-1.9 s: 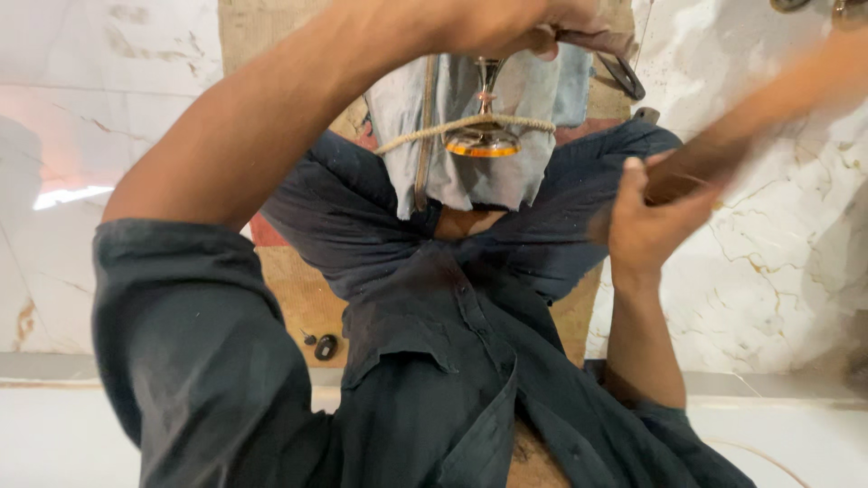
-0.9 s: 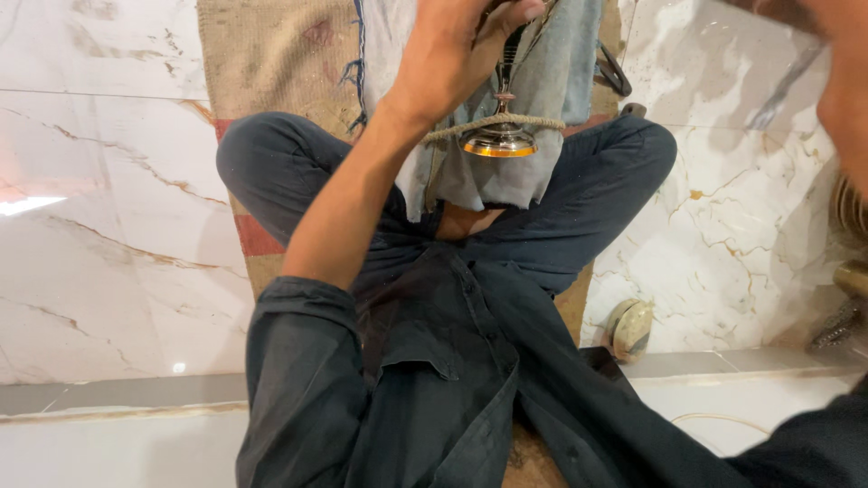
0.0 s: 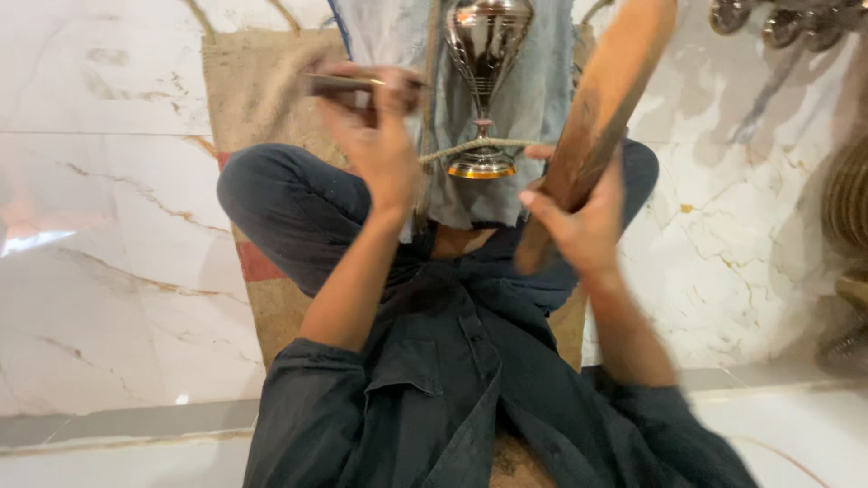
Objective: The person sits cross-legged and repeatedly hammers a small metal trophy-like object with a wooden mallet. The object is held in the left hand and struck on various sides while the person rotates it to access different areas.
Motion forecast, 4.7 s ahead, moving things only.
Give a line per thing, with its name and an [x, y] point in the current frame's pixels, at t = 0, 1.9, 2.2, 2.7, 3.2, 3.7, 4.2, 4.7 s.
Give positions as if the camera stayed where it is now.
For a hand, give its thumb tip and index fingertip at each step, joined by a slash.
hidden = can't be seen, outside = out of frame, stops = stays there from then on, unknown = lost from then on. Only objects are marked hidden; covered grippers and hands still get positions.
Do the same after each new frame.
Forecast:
long wooden mallet: [597, 122] [644, 130] [721, 100] [679, 113] [693, 158] [638, 183] [678, 165] [689, 122]
small metal chisel: [364, 84] [443, 65] [445, 53] [499, 71] [540, 84] [545, 82] [550, 80] [460, 72]
left hand: [390, 80]/[357, 66] [477, 58]/[464, 51] [479, 60]/[462, 48] unknown
right hand: [524, 190]/[581, 123] [604, 182]/[667, 120] [680, 150]/[671, 76] [712, 149]/[725, 94] [603, 185]/[683, 155] [566, 206]/[644, 185] [587, 188]/[651, 159] [636, 166]/[698, 101]

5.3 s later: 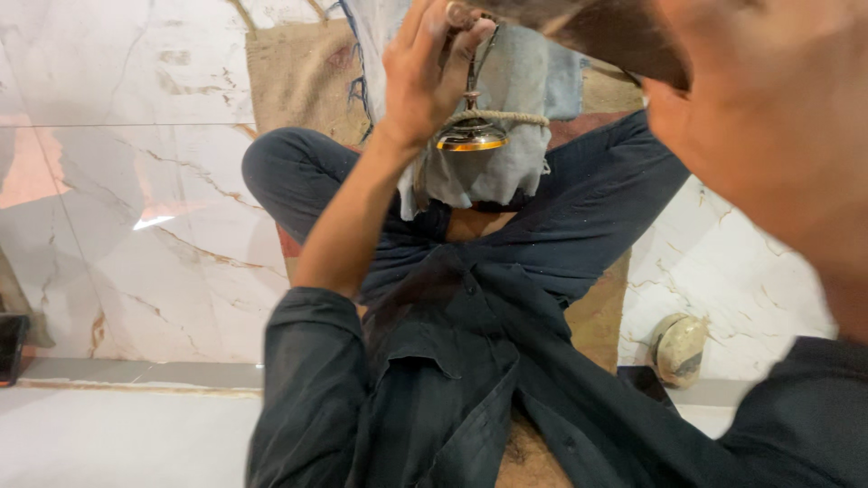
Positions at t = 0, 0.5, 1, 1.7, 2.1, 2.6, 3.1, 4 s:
long wooden mallet: [617, 34] [705, 79] [628, 137] [588, 48] [732, 110] [736, 34] [634, 3] outside
small metal chisel: [457, 19] [544, 16] [521, 7] outside [552, 12] outside [430, 16] outside
left hand: [480, 33]/[467, 26] [527, 41]/[563, 14] outside/[447, 6] [500, 23]/outside [522, 32]/outside [506, 24]/outside [465, 21]/outside [499, 8]/outside
right hand: [691, 61]/[617, 17] [644, 136]/[730, 64] [549, 186]/[620, 132] [583, 119]/[647, 37] [638, 140]/[754, 101] [663, 97]/[711, 21] [691, 45]/outside [723, 25]/outside

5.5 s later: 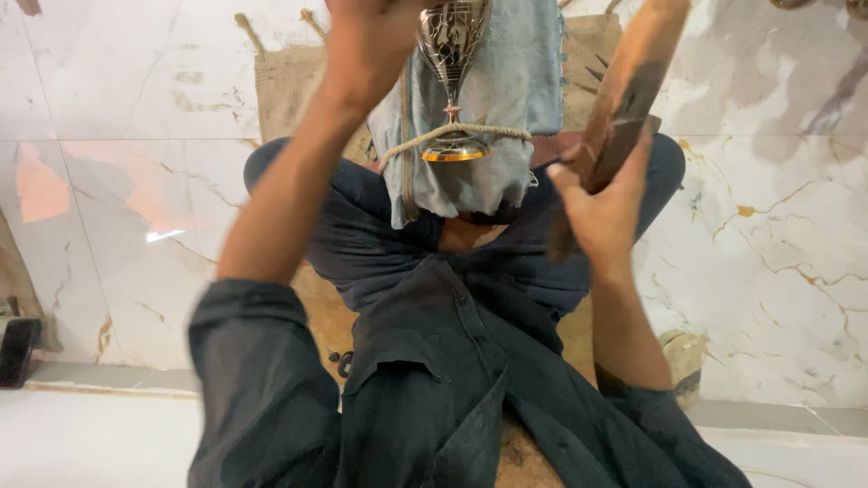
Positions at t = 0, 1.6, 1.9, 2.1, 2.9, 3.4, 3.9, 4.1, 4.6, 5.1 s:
long wooden mallet: [621, 108] outside outside [466, 11] outside outside [581, 43] [572, 65] outside outside
small metal chisel: hidden hidden [407, 12] [414, 8] outside outside outside outside outside outside
right hand: [553, 171]/[613, 111] [672, 56]/outside [616, 18]/outside [577, 47]/outside [511, 20]/outside [697, 23]/outside [591, 97]/outside [575, 114]/[609, 19] [663, 34]/outside [631, 24]/outside

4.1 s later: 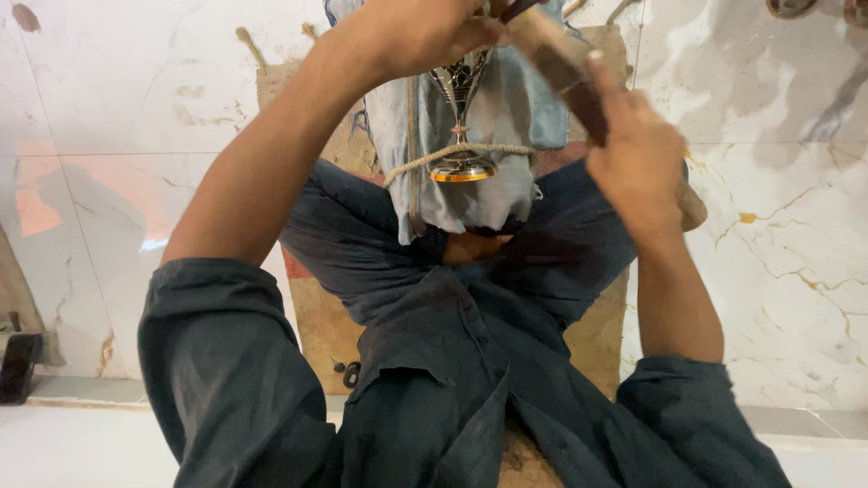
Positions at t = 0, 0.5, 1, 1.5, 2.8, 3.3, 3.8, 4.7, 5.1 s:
long wooden mallet: [583, 95] [640, 36] [529, 50] [480, 61] [610, 53] [657, 77] [561, 125] outside [467, 2]
small metal chisel: [513, 11] [468, 16] [422, 37] [407, 40] outside [528, 19] [541, 24] [418, 5] [407, 16]
left hand: [500, 35]/[495, 19] [479, 31]/[476, 25] [451, 39]/[434, 30] [446, 40]/[414, 24] [490, 13]/outside [497, 50]/[543, 4] [510, 47]/[558, 27] [452, 11]/[437, 5] [433, 25]/[415, 12]
right hand: [585, 139]/[619, 54] [673, 76]/[705, 0] [646, 74]/[651, 20] [620, 84]/[612, 22] [606, 101]/[647, 5] [609, 132]/[685, 69] [561, 166]/[623, 128] [651, 24]/outside [614, 48]/outside

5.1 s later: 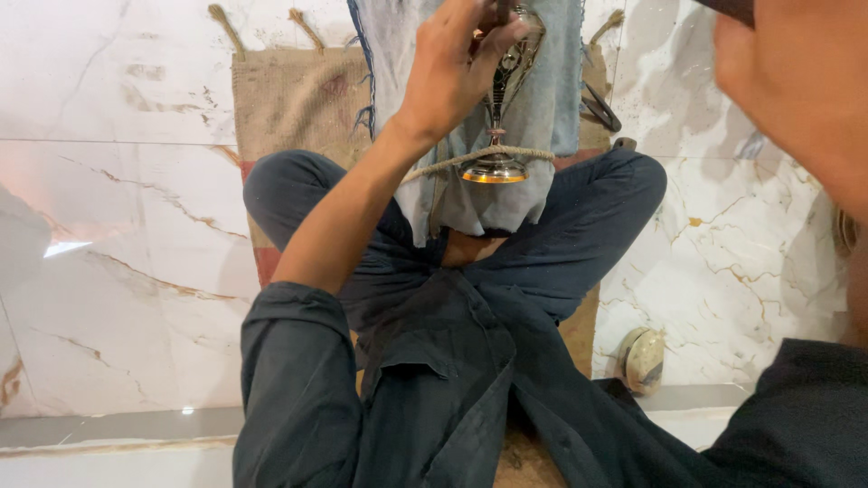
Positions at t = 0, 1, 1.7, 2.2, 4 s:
long wooden mallet: [732, 8] [576, 283] [576, 283] outside hidden
small metal chisel: [496, 14] [275, 72] [298, 49] hidden [507, 8]
left hand: [522, 26]/[506, 10] [293, 65]/[273, 56] [336, 51]/[305, 29] unknown
right hand: [719, 67]/outside [493, 187]/[486, 175] [537, 247]/[569, 206] [664, 186]/[761, 147] unknown

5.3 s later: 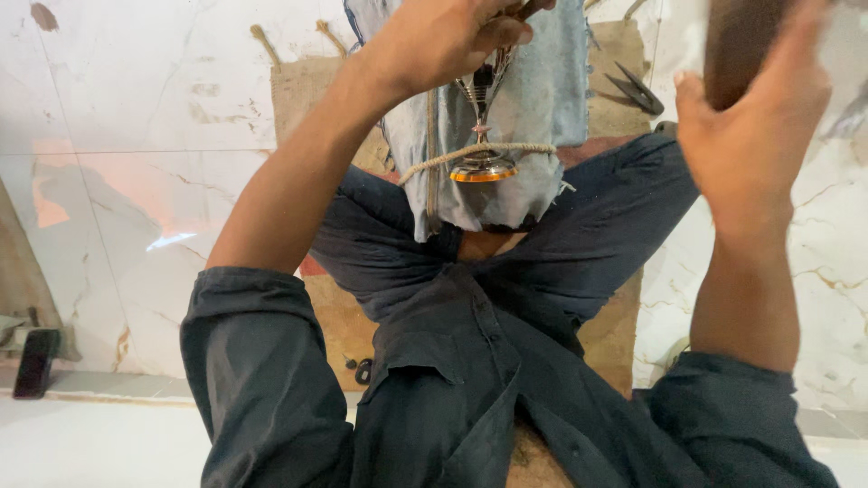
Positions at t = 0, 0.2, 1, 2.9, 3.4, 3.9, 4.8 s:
long wooden mallet: [743, 41] [681, 69] [580, 134] [754, 32] [659, 91] [675, 90] [664, 64]
small metal chisel: [522, 11] [414, 0] [492, 5] hidden hidden [551, 23] [504, 23]
left hand: [519, 28]/[531, 7] [461, 3]/outside [522, 12]/outside [496, 21]/[489, 16] unknown
right hand: [693, 100]/[748, 3] [630, 140]/[699, 60] [552, 180]/[605, 109] [719, 66]/[758, 17] [629, 129]/[666, 46] [647, 146]/[741, 77] [673, 120]/[731, 43]

